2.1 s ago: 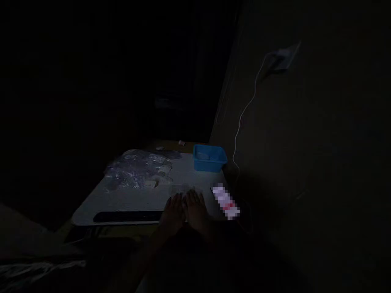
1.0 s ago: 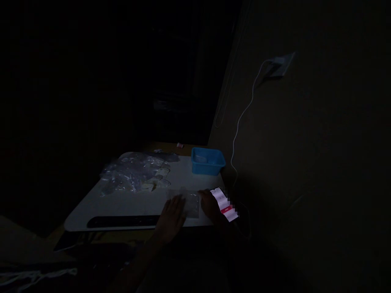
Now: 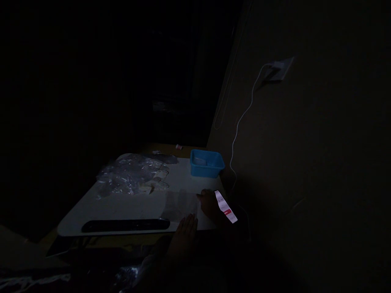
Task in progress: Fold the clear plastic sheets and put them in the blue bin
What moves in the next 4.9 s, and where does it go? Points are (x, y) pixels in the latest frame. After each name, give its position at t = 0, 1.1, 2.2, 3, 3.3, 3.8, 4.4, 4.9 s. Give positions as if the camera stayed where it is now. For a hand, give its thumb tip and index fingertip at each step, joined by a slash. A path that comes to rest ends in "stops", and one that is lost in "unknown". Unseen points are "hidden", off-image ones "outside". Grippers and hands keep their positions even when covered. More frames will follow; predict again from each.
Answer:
left hand: (196, 237)/(199, 221) (178, 215)/(185, 202) (187, 211)/(191, 198) (180, 207)/(179, 195) (172, 204)/(173, 193) (171, 204)/(172, 193) (171, 202)/(171, 193) (188, 208)/(193, 198)
right hand: (201, 198)/(197, 196) (202, 209)/(197, 202) (197, 201)/(194, 190) (186, 206)/(189, 195) (192, 204)/(195, 195) (176, 206)/(179, 194) (191, 205)/(196, 195) (193, 205)/(195, 195)

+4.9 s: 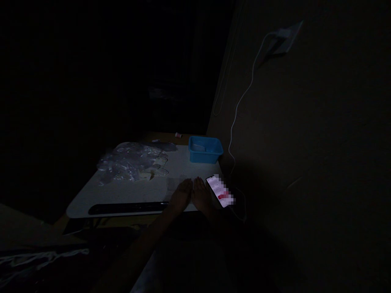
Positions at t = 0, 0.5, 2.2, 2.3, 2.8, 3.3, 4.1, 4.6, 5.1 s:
left hand: (187, 192)/(192, 183) (180, 191)/(178, 182) (167, 186)/(168, 179) (167, 187)/(168, 178) (188, 194)/(188, 184) (176, 191)/(175, 181) stops
right hand: (192, 189)/(194, 180) (191, 189)/(195, 180) (190, 190)/(194, 180) (190, 190)/(194, 180) (191, 190)/(194, 180) (190, 190)/(194, 180) (195, 205)/(191, 196) (197, 201)/(195, 200) (194, 197)/(193, 198)

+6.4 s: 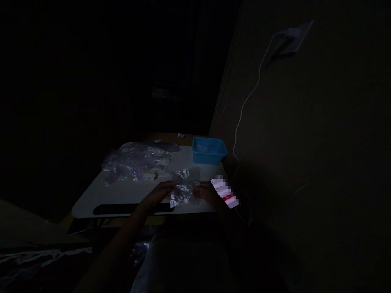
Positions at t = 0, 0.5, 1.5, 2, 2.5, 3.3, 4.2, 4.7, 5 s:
right hand: (195, 186)/(195, 187) (195, 187)/(195, 187) (196, 187)/(199, 181) (197, 198)/(197, 185) (201, 194)/(200, 184) (199, 195)/(199, 186) (199, 191)/(201, 185) (201, 191)/(197, 186) (169, 199)/(167, 188)

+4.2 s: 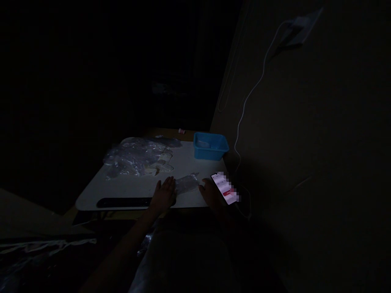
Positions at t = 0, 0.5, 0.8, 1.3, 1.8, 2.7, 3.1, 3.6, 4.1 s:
right hand: (200, 186)/(202, 180) (202, 186)/(197, 181) (170, 193)/(168, 182) (178, 188)/(178, 178) (188, 180)/(190, 171) (185, 184)/(185, 175) (186, 183)/(186, 175) (186, 182)/(190, 172) (180, 187)/(180, 177)

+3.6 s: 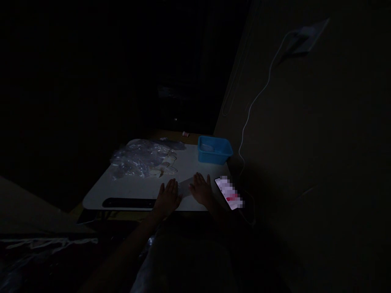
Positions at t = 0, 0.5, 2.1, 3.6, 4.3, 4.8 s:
left hand: (181, 195)/(178, 183) (180, 195)/(178, 183) (182, 196)/(179, 181) (180, 180)/(181, 184) stops
right hand: (190, 185)/(194, 176) (184, 190)/(184, 180) unknown

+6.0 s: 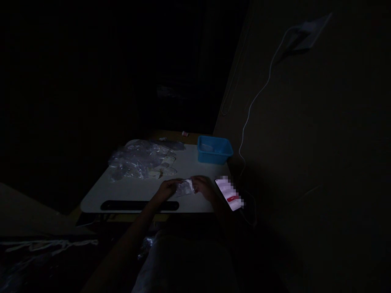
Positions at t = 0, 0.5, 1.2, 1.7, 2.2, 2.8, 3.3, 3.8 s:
right hand: (193, 180)/(189, 180) (192, 184)/(188, 180) (196, 185)/(192, 175) (182, 189)/(184, 178) unknown

